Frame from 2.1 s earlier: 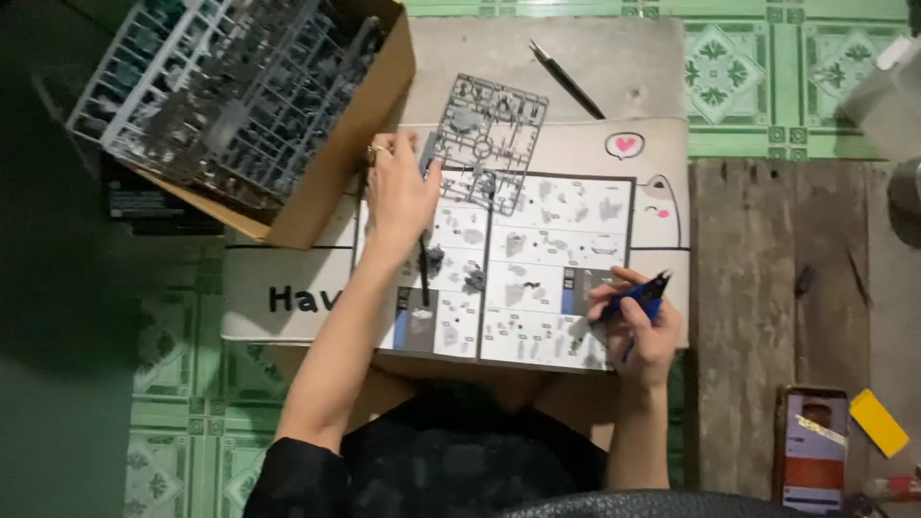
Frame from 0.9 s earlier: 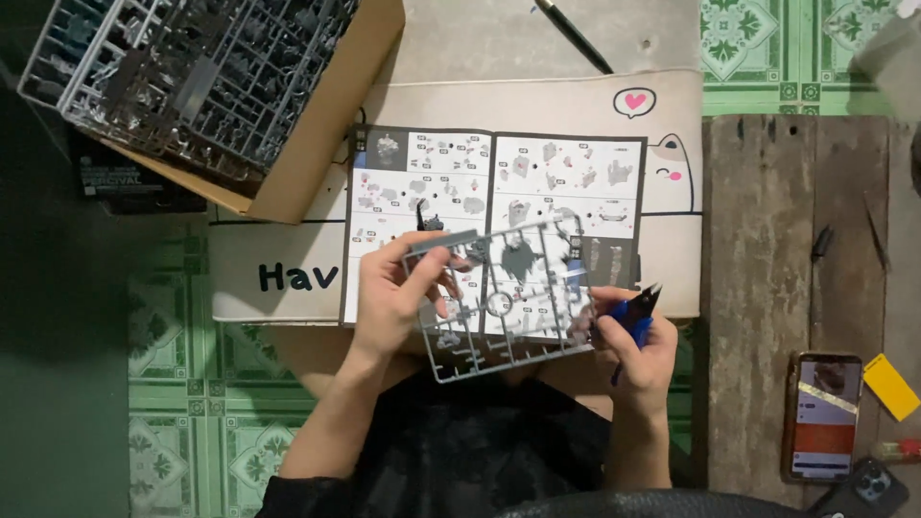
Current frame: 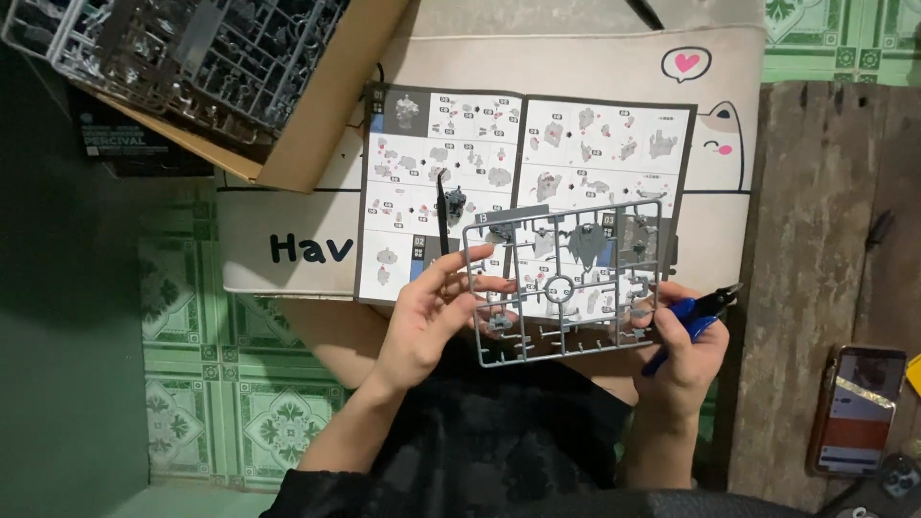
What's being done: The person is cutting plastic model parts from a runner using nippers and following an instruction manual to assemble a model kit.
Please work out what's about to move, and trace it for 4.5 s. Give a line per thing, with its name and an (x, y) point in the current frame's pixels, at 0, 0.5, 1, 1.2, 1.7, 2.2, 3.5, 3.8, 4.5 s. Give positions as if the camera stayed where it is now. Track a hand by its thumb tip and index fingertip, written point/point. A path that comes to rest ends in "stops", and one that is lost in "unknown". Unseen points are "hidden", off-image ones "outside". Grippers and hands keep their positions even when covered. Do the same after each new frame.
grey plastic parts runner: (561, 285) (570, 277) (546, 272) (543, 277) (503, 379) (546, 428) (550, 395) (553, 408) (556, 425)
blue-handled nippers: (695, 315) (698, 318) (679, 325) (677, 328) (630, 320) (655, 310) (586, 363) (582, 361) (586, 373)
left hand: (471, 300)/(490, 249) (484, 307)/(504, 269) (494, 307)/(508, 288) (491, 313)/(506, 291) (463, 300)/(469, 238) (550, 366)/(558, 367) (532, 327)/(532, 335) (541, 342)/(543, 350) (546, 364)/(549, 371)
right hand: (661, 311)/(663, 288) (664, 309)/(666, 284) (643, 321)/(650, 294) (639, 327)/(642, 297) (597, 345)/(583, 325) (637, 315)/(604, 294) (551, 361)/(555, 317) (558, 351)/(559, 317) (564, 350)/(569, 322)

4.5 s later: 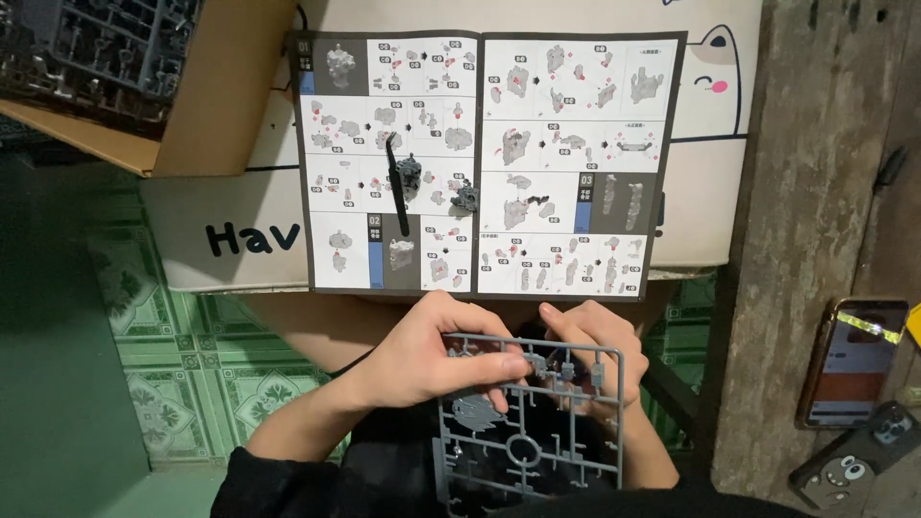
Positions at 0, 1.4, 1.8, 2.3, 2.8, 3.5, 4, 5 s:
grey plastic parts runner: (528, 439) (523, 450) (522, 435) (519, 423) (535, 397) (594, 351) (617, 272) (624, 270)
blue-handled nippers: (563, 367) (563, 377) (560, 348) (571, 372) (641, 329) (728, 221) (567, 347) (572, 335)
left hand: (515, 370)/(519, 375) (518, 394)/(517, 398) (512, 368)/(522, 379) (502, 410)/(506, 404) (493, 334)/(516, 335) (495, 363)/(509, 359) (531, 339)/(539, 337) (528, 339)/(551, 333)
right hand: (539, 341)/(543, 312) (524, 358)/(534, 335) (540, 337)/(527, 310) (539, 384)/(517, 349) (642, 360)/(599, 298) (746, 218)/(696, 169) (522, 336)/(568, 293) (539, 333)/(560, 305)

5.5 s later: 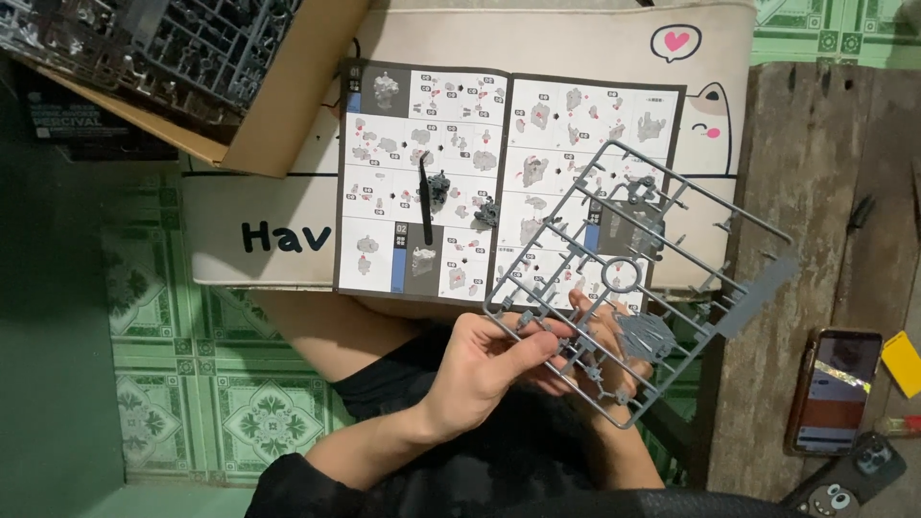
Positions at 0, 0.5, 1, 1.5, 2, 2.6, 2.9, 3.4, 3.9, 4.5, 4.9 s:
grey plastic parts runner: (629, 278) (639, 285) (609, 299) (602, 294) (593, 287) (564, 320) (549, 364) (530, 364) (534, 379) (515, 361) (517, 346)
blue-handled nippers: (581, 345) (590, 349) (727, 318) (711, 337) (697, 335) (656, 321) (620, 348) (685, 361) (649, 372) (605, 376) (604, 360)
left hand: (547, 343)/(566, 339) (556, 360)/(571, 349) (526, 385)/(528, 371) (527, 356)/(531, 344) (495, 335)/(520, 328) (484, 380)/(442, 293) (499, 385)/(532, 396) (499, 329)/(519, 301) (513, 365)/(529, 345) (507, 332)/(513, 330) (511, 319)/(514, 323)
right hand: (563, 316)/(573, 298) (555, 359)/(578, 301) (715, 318)/(709, 275) (690, 328)/(693, 308) (674, 326)/(671, 298) (646, 314)/(622, 284) (613, 310)/(574, 300) (679, 352)/(645, 349) (624, 375)/(608, 350) (575, 381)/(571, 354) (572, 362)/(569, 344)

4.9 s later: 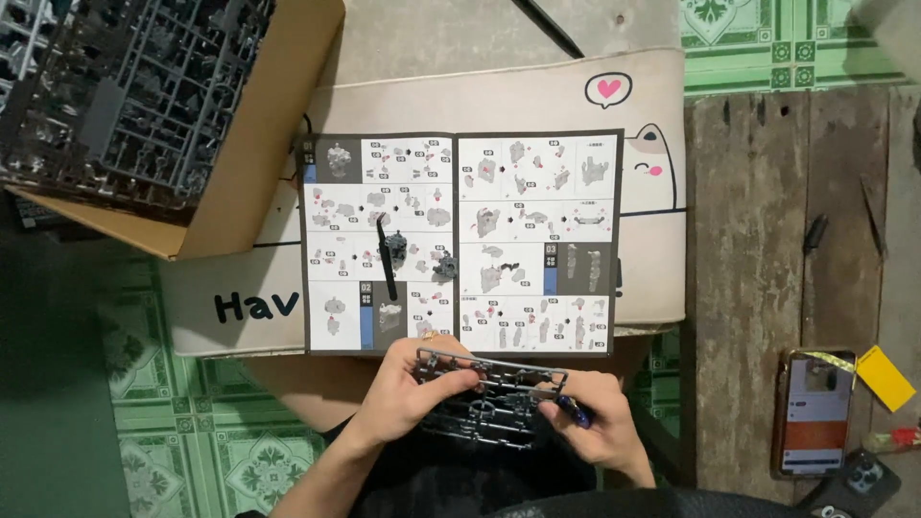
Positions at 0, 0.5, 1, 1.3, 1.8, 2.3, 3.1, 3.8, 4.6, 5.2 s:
grey plastic parts runner: (485, 403) (494, 403) (488, 406) (483, 393) (472, 393) (495, 401) (430, 461) (419, 429) (434, 385) (475, 372)
blue-handled nippers: (571, 409) (585, 390) (578, 407) (584, 401) (599, 436) (568, 460) (549, 490) (539, 489) (520, 482) (564, 444)
left hand: (474, 380)/(477, 383) (472, 366)/(486, 354) (473, 385)/(478, 377) (471, 380)/(478, 370) (459, 375)/(463, 367) (480, 399)/(484, 376) (470, 510)/(483, 485) (471, 472)/(483, 466) (498, 438)/(502, 437) (511, 466)/(516, 416)
right hand: (541, 412)/(538, 395) (558, 398)/(554, 382) (550, 411)/(547, 389) (552, 398)/(543, 367) (569, 441)/(562, 378) (538, 461)/(549, 382) (520, 495)/(532, 426) (512, 483)/(529, 417) (493, 484)/(506, 418) (542, 465)/(541, 387)

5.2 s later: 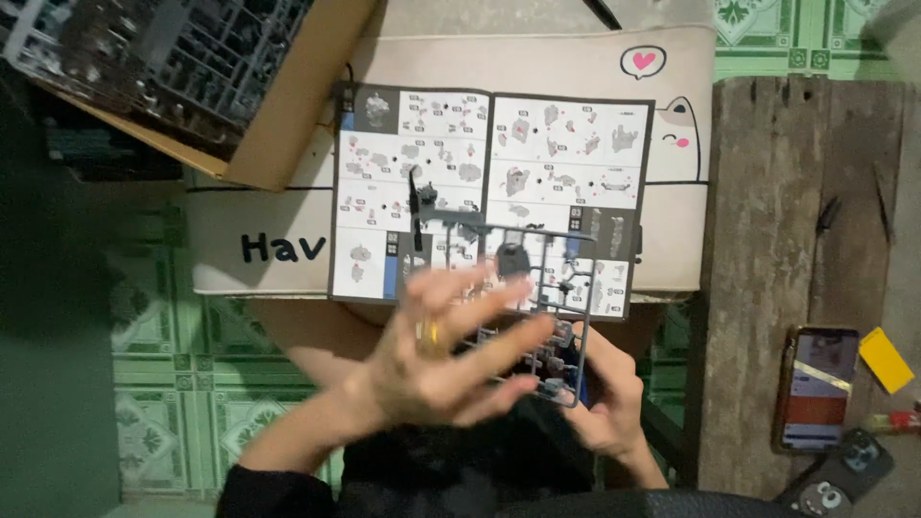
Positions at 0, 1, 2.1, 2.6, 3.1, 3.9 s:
grey plastic parts runner: (497, 308) (477, 387) (474, 391) (465, 392) (467, 393) (451, 394)
blue-handled nippers: (580, 377) (607, 390) (594, 399) (591, 401) (590, 393) (538, 377)
left hand: (539, 374)/(551, 322) (517, 368)/(514, 364) (511, 390)/(514, 382) (512, 389)/(507, 376) (511, 380)/(506, 376) (497, 357)/(507, 346)
right hand: (558, 396)/(560, 324) (603, 413)/(548, 341) (603, 423)/(539, 353) (594, 425)/(535, 356) (587, 416)/(534, 356) (545, 377)/(519, 344)

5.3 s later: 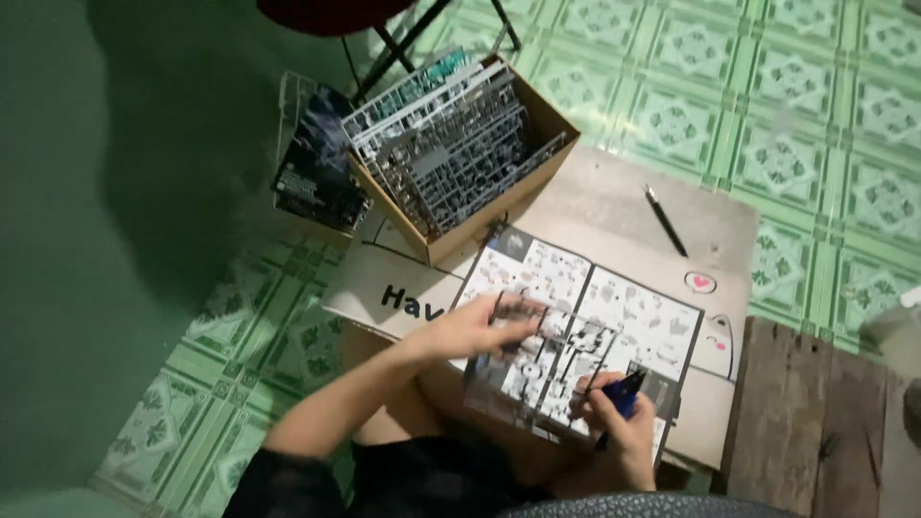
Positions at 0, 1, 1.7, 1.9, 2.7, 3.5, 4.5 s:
grey plastic parts runner: (540, 371) (493, 153) (560, 203) stops
blue-handled nippers: (622, 393) (679, 443) (642, 448) (658, 475) (645, 491) (638, 490) (653, 495)
small grey model part: hidden (633, 424) (632, 450) (627, 444) (627, 457) (624, 462) (615, 448)
left hand: (536, 331)/(551, 315) (469, 142)/(465, 120) (631, 450)/(646, 435) (627, 443)/(639, 428) (616, 452)/(628, 450) (610, 458)/(623, 454) (605, 444)/(616, 440)
right hand: (593, 395)/(592, 389) (642, 431)/(645, 421) (627, 448)/(603, 422) (631, 468)/(625, 450) (614, 490)/(649, 443) (613, 480)/(641, 442) (620, 478)/(641, 451)

